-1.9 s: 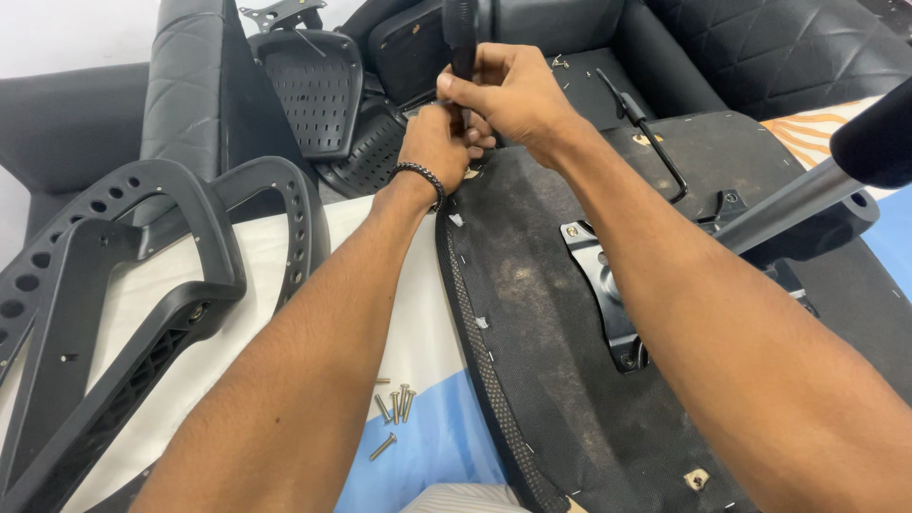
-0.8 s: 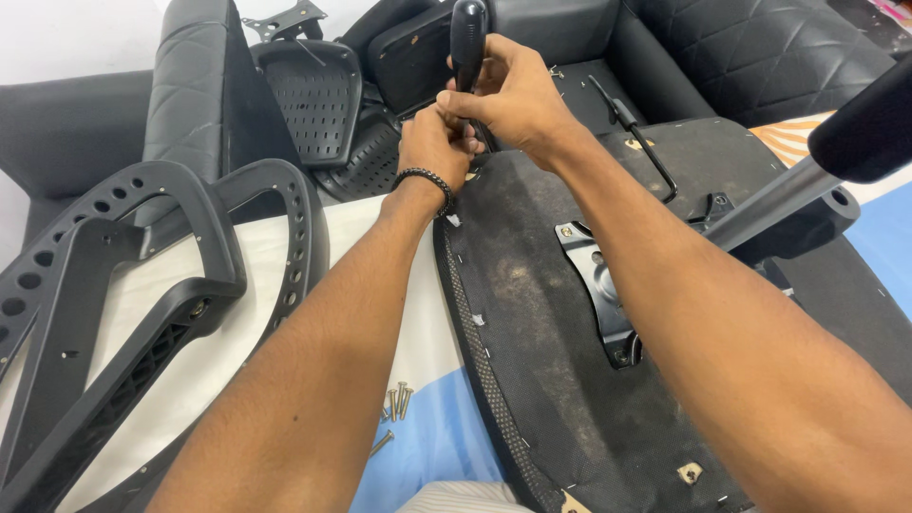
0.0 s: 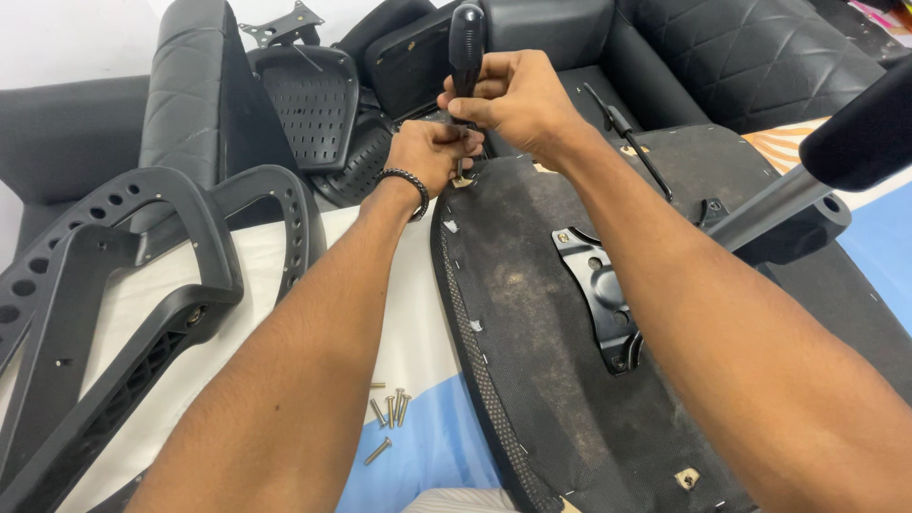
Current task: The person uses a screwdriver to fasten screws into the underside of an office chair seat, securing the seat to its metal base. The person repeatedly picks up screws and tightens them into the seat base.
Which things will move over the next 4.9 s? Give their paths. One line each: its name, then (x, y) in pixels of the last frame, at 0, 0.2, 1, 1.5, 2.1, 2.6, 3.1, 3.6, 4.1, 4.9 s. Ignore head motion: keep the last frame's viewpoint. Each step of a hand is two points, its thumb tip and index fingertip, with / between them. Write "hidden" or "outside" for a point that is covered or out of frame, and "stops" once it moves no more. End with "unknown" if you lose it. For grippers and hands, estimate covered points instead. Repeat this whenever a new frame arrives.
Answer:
black-handled screwdriver: (463, 80) (470, 82) (465, 79) (456, 72) (463, 76) (466, 84) (468, 85) (483, 86) (481, 100) (506, 116)
silver screw: (459, 171) (460, 171) (464, 173) (465, 173) (468, 173) (469, 176) (464, 178) (458, 180) (449, 183) (460, 194)
left hand: (473, 140)/(479, 142) (472, 137)/(485, 143) (467, 137)/(477, 136) (463, 139)/(475, 141) (464, 142)/(478, 149) (468, 149)/(476, 161) (463, 154)/(474, 168) (467, 151)/(477, 165) (461, 198)/(454, 162) (461, 204)/(450, 166)
right hand: (452, 105)/(452, 88) (446, 109)/(455, 92) (450, 111)/(459, 97) (455, 108)/(457, 85) (450, 99)/(450, 87) (445, 85)/(449, 23) (466, 104)/(436, 21) (462, 95)/(480, 42) (489, 128)/(485, 87) (529, 132)/(523, 102)

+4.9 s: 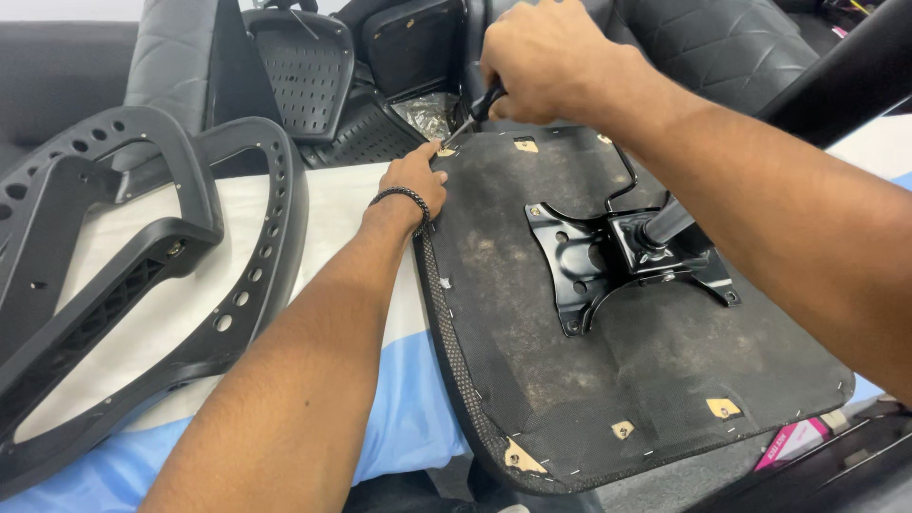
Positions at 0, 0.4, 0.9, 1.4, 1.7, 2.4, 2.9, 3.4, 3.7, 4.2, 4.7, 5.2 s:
black-handled screwdriver: (489, 97) (474, 95) (473, 100) (483, 125) (509, 246) (612, 350) (637, 363) (624, 249) (652, 164) (631, 87) (609, 70) (602, 67)
silver screw: (445, 150) (442, 151) (444, 149) (467, 156) stops
silver screw: hidden hidden hidden hidden hidden hidden (381, 316) (487, 163) (522, 134) (548, 142) (544, 135) (544, 132)
left hand: (442, 177)/(435, 142) (437, 177)/(424, 145) (435, 176)/(426, 146) (450, 194)/(436, 150) (431, 250)/(421, 221) (371, 346)/(360, 320) (379, 320)/(369, 311) (497, 173)/(498, 164) (527, 138)/(531, 130) (541, 140)/(542, 129) stops
right hand: (507, 114)/(505, 85) (488, 104)/(499, 87) (479, 90)/(504, 76) (485, 131)/(519, 102) (521, 264)/(534, 238) (661, 346)/(618, 360) (697, 353)/(624, 347) (629, 240)/(633, 235) (623, 166)/(646, 152) (611, 89)/(639, 76) (593, 77)/(615, 63) (587, 73)/(608, 56)

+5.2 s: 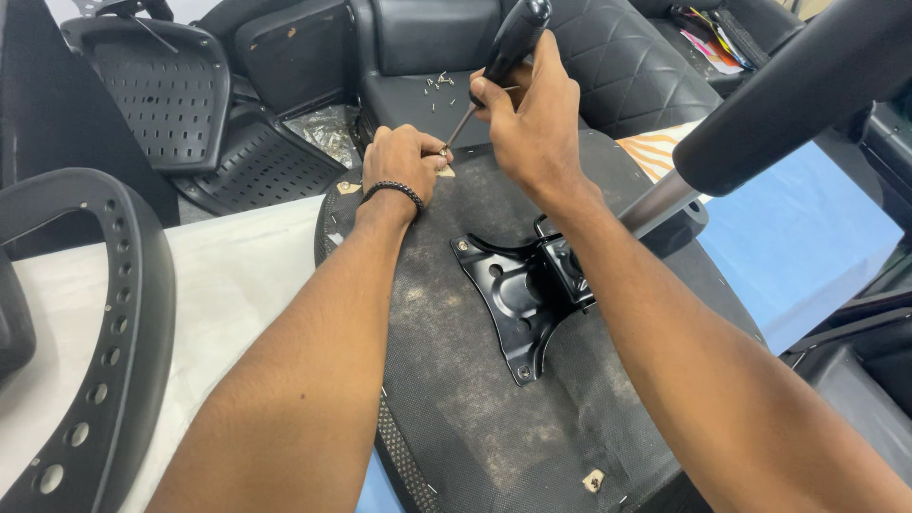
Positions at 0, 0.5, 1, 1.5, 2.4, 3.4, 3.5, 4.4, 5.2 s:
black-handled screwdriver: (497, 68) (502, 70) (496, 68) (491, 59) (474, 48) (481, 54) (479, 54) (471, 52) (464, 57)
right hand: (480, 78)/(503, 53) (483, 77)/(508, 56) (478, 76)/(500, 48) (471, 80)/(489, 45) (449, 62)/(455, 29) (461, 75)/(465, 37) (451, 77)/(463, 50) (436, 75)/(453, 67) (438, 83)/(438, 57)

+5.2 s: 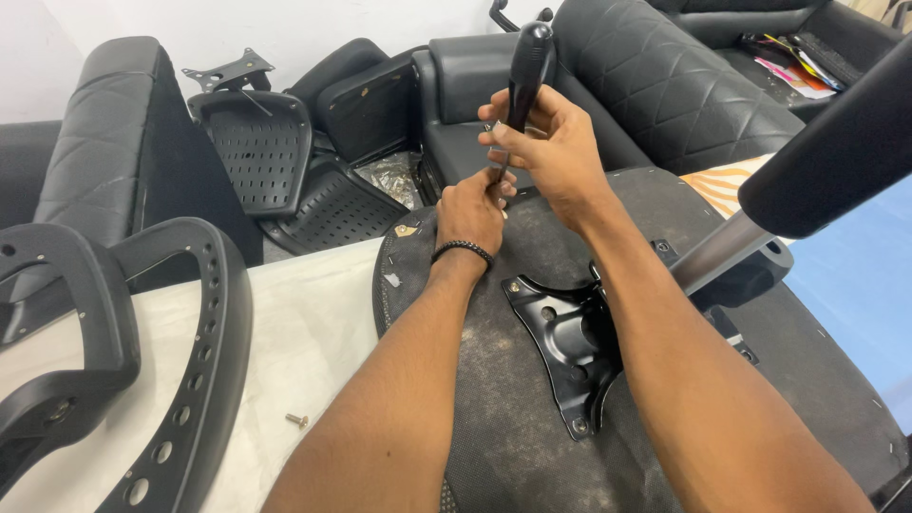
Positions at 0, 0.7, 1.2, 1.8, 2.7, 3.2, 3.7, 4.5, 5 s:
black-handled screwdriver: (519, 105) (507, 105) (530, 104) (529, 114) (522, 116) (537, 125) (526, 119) (525, 120) (516, 116)
right hand: (495, 130)/(494, 107) (496, 128)/(493, 110) (501, 125)/(496, 108) (493, 136)/(487, 115) (496, 141)/(498, 120) (506, 142)/(494, 114) (494, 148)/(497, 129) (493, 149)/(508, 116) (491, 145)/(505, 128)

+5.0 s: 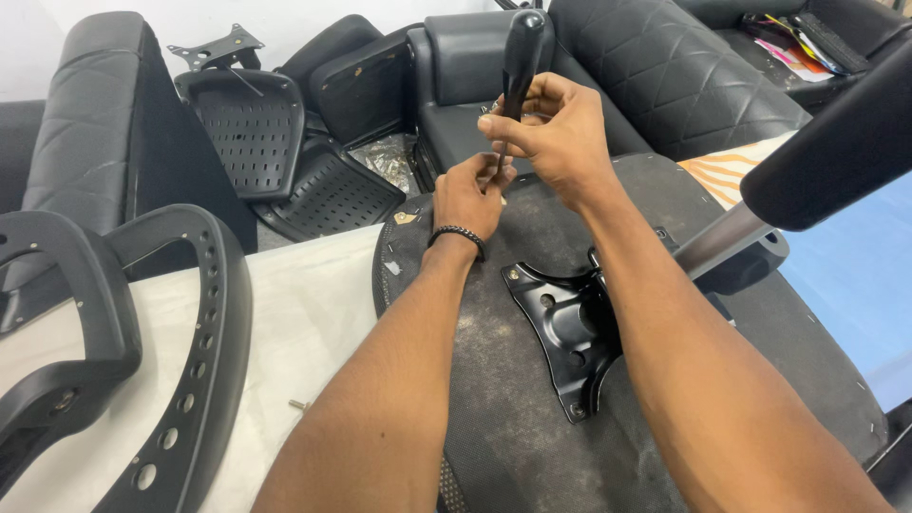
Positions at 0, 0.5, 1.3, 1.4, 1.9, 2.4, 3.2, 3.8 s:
right hand: (488, 124)/(502, 106) (499, 115)/(499, 97) (490, 120)/(501, 94) (496, 115)/(492, 90) (490, 121)/(502, 96) (486, 118)/(501, 103) (499, 119)/(488, 104) (495, 128)/(489, 106)

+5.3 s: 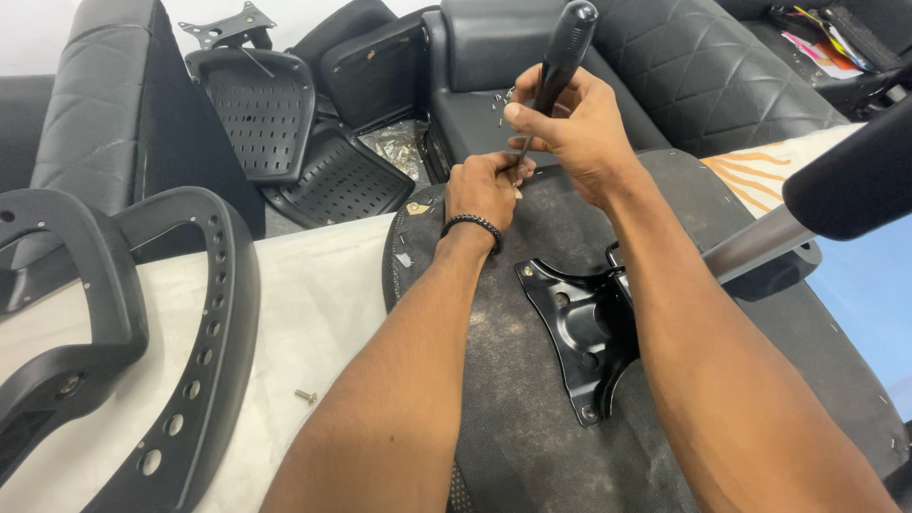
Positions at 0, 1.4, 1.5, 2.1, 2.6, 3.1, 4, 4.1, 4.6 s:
black-handled screwdriver: (549, 90) (523, 87) (528, 92) (537, 92) (526, 86) (519, 90) (532, 91) (524, 91) (541, 94)

